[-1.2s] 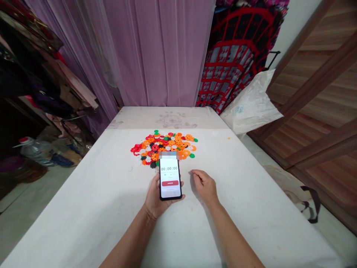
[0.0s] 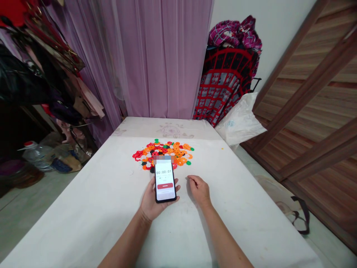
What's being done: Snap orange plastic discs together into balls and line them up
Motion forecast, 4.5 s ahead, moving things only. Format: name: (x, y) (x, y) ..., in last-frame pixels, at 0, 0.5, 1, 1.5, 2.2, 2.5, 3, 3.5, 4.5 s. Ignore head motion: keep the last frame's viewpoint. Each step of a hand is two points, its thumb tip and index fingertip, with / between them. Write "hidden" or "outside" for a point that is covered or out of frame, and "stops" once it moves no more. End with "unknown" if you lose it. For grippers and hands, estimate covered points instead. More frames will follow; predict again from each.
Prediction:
smartphone: (165, 179) (84, 187) (88, 192) (88, 194) (74, 205) stops
pile of colorful plastic discs: (163, 152) (163, 152) (163, 152) (163, 152) (163, 152) (163, 152) (163, 152) (165, 156) (164, 162)
left hand: (157, 177)/(171, 175) (88, 186)/(86, 181) (89, 197)/(81, 193) (91, 198)/(81, 195) (154, 189)/(155, 177) (166, 186)/(166, 175) (155, 174)/(154, 163) (153, 146)/(151, 140) (150, 168)/(144, 158)
right hand: (191, 179)/(187, 178) (192, 180)/(186, 178) (191, 181)/(187, 179) (191, 181)/(187, 179) (169, 184)/(167, 175) (179, 185)/(175, 180) (170, 176)/(170, 170) (184, 144)/(186, 142) (164, 173)/(165, 163)

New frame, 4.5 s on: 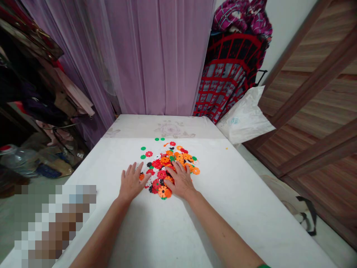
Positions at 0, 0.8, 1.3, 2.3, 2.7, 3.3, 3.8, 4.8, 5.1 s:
pile of colorful plastic discs: (166, 170) (173, 174) (172, 176) (172, 174) (172, 171) (170, 166) (167, 163) (166, 167) (167, 167)
left hand: (149, 174)/(143, 163) (156, 152)/(153, 145) (171, 148)/(171, 145) (167, 184)/(165, 169) (183, 215)/(182, 186) (171, 187)/(167, 170) (170, 181)/(169, 168) (140, 168)/(140, 161) (141, 168)/(141, 162)
right hand: (166, 180)/(166, 168) (197, 162)/(197, 157) (181, 158)/(179, 153) (183, 178)/(181, 169) (186, 189)/(187, 173) (191, 166)/(191, 159) (190, 167)/(187, 160) (186, 174)/(184, 166) (186, 174)/(184, 165)

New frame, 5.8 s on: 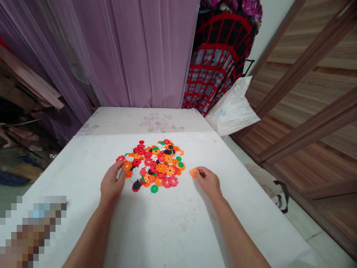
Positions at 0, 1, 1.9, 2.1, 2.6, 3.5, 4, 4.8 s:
green plastic disc: (181, 165) (181, 163) (194, 163) stops
orange plastic disc: hidden hidden hidden hidden (180, 165) (193, 173) stops
right hand: (195, 173)/(193, 172) (180, 165)/(180, 162) (193, 159)/(192, 160) (196, 158)/(194, 157) (181, 167)/(180, 162) (194, 168)/(194, 169) (195, 170)/(193, 171) (192, 176)/(191, 171)

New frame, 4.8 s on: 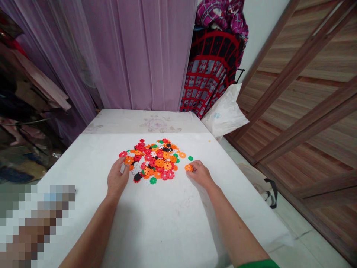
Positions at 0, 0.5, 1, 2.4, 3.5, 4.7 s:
orange plastic disc: (182, 155) (182, 155) (182, 155) (182, 155) (188, 167) (189, 168)
right hand: (188, 171)/(187, 167) (187, 171)/(188, 164) (180, 157)/(183, 156) (182, 159)/(184, 154) (190, 166)/(191, 165) (191, 167)/(191, 166)

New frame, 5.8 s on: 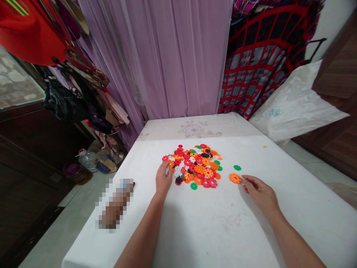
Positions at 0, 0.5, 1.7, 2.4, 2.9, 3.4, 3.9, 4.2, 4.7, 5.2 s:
orange plastic disc: hidden hidden hidden hidden hidden hidden (209, 172) (209, 171) (236, 176) (236, 177)
right hand: (243, 180)/(241, 178) (233, 180)/(234, 171) (232, 179)/(233, 173) (233, 176)/(235, 170) (241, 177)/(238, 173) (218, 174)/(215, 170) (207, 176)/(207, 170) (209, 174)/(209, 168) (239, 179)/(239, 175) (237, 180)/(237, 176)

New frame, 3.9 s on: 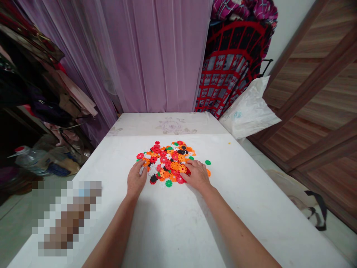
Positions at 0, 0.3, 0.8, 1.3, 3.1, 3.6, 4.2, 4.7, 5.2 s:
orange plastic disc: (184, 169) (184, 168) (206, 171) (206, 171) (207, 173) (207, 173) (207, 173) hidden hidden
right hand: (182, 173)/(183, 167) (184, 171)/(184, 165) (209, 173)/(209, 169) (207, 175)/(207, 170) unknown

